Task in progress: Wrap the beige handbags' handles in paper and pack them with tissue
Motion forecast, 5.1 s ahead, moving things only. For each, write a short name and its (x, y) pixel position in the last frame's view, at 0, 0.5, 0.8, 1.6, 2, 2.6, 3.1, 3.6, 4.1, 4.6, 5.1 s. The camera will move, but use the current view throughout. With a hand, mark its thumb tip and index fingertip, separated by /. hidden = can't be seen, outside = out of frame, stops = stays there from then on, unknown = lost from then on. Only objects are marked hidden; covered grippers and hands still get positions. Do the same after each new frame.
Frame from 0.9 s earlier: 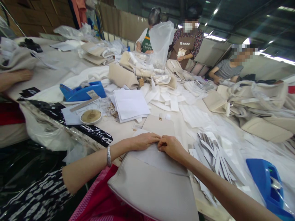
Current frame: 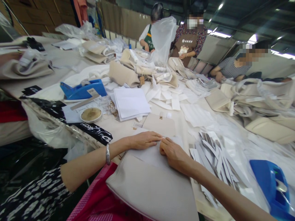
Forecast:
white tissue sheet: (156, 157) (157, 157) (157, 156) (156, 155) (156, 155) (158, 156) (164, 154) (164, 155) (164, 160) (162, 164) (160, 165)
left hand: (157, 144)/(166, 141) (155, 146)/(162, 148) (155, 146)/(159, 151) (153, 146)/(159, 152) (154, 146)/(158, 152) (152, 158)/(163, 156) (152, 158)/(162, 155) (151, 160)/(161, 157) (151, 161)/(162, 158) (149, 159)/(165, 161) (147, 166)/(160, 168)
right hand: (167, 151)/(163, 155) (169, 150)/(160, 152) (169, 151)/(160, 154) (168, 153)/(159, 155) (168, 154)/(159, 155) (169, 157)/(160, 159) (166, 119)/(164, 115) (163, 114)/(166, 115) (163, 129)/(160, 131) (165, 147)/(164, 154) (165, 150)/(163, 154)

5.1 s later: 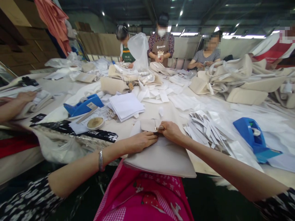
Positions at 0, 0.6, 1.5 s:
white tissue sheet: (159, 140) (153, 145) (159, 142)
right hand: (161, 130)/(160, 133) (164, 136)/(159, 138) (162, 132)/(160, 135)

